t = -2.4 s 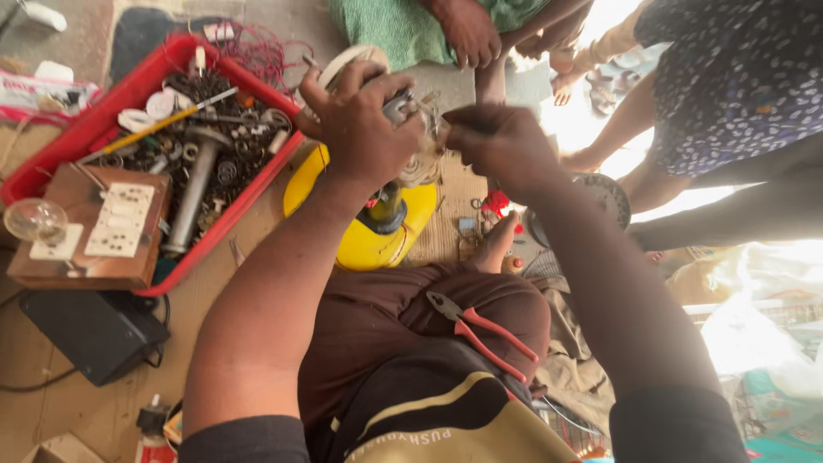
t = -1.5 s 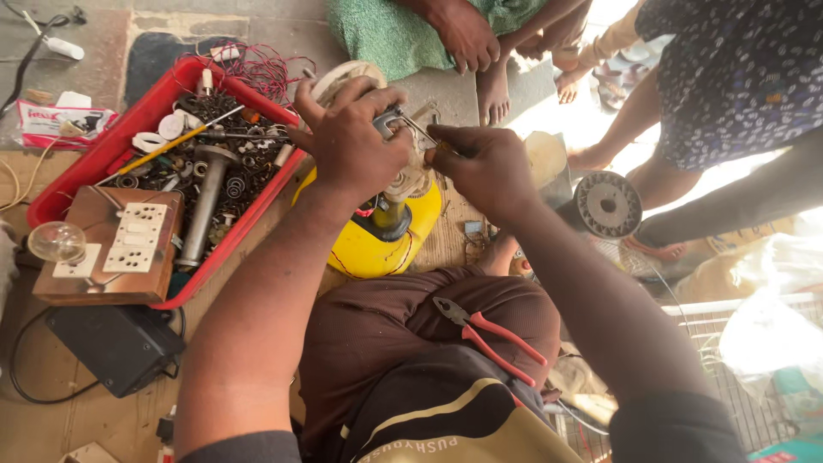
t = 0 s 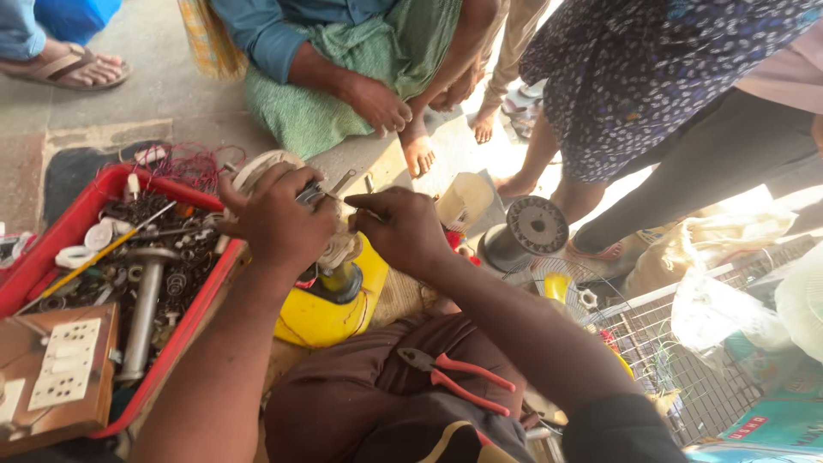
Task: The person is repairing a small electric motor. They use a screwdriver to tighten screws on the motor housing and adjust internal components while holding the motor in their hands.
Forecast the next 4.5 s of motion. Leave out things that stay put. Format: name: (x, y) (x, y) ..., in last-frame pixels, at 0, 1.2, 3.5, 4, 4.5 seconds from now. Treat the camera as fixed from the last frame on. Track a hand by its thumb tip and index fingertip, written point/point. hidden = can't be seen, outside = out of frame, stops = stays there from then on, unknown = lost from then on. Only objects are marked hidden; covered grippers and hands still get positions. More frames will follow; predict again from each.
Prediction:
metal fan motor with gearbox: (304, 206) (307, 208) (296, 207) (307, 222) (305, 227)
screwdriver with translucent yellow handle: (360, 208) (375, 220) (341, 215) (340, 214) (346, 226)
left hand: (327, 199)/(320, 177) (335, 203)/(323, 178) (295, 173)/(273, 161) (307, 169)/(275, 176) (296, 175)/(269, 177)
right hand: (360, 221)/(350, 201) (367, 193)/(352, 194) (352, 249)/(338, 213) (349, 227)/(347, 215) (351, 218)/(356, 234)

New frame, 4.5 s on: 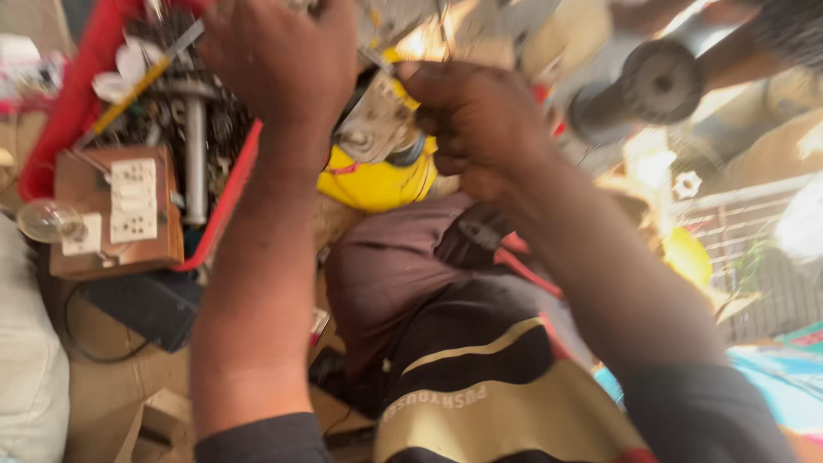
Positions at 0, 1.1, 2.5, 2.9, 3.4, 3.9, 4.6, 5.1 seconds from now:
metal fan motor with gearbox: (345, 71) (346, 27) (342, 56) (332, 30) (357, 31) (355, 33) (347, 33) (344, 36)
screwdriver with translucent yellow handle: (401, 80) outside (463, 135) (482, 111) (474, 114) (465, 144) (459, 135) (471, 130)
left hand: outside (213, 107)/(216, 117) (192, 57)/(215, 79) outside outside (410, 65)/outside (396, 52)/outside (389, 57)/outside
right hand: (410, 66)/(415, 94) outside (464, 143)/(460, 125) (491, 119)/(485, 101) (483, 118)/(475, 103) (473, 127)/(467, 175) (462, 145)/(464, 140) (468, 147)/(475, 112)

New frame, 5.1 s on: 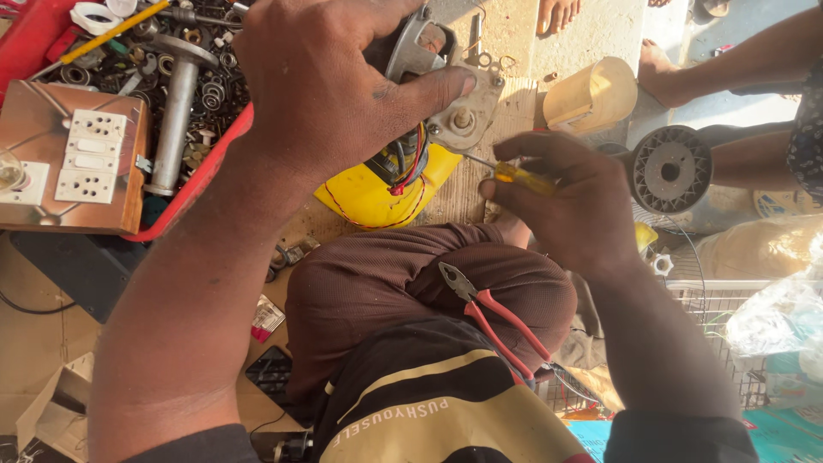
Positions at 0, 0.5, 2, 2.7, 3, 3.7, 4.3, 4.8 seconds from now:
metal fan motor with gearbox: (411, 58) (415, 59) (382, 92) (385, 95) (385, 83) (408, 65) (418, 66) (407, 71)
screwdriver with translucent yellow handle: (504, 171) (493, 182) (499, 182) (495, 184) (480, 179) (528, 133) (521, 133) (522, 138)
left hand: (450, 88)/(427, 5) (457, 85)/(427, 6) (392, 128)/(409, 38) (395, 137)/(411, 48) (405, 124)/(413, 36) (431, 93)/(422, 14) stops
right hand: (499, 188)/(511, 153) (500, 174)/(484, 202) (497, 202)/(497, 170) (495, 201)/(494, 172) (498, 170)/(464, 206) (516, 139)/(533, 118) (527, 132)/(508, 160) (541, 140)/(532, 115)

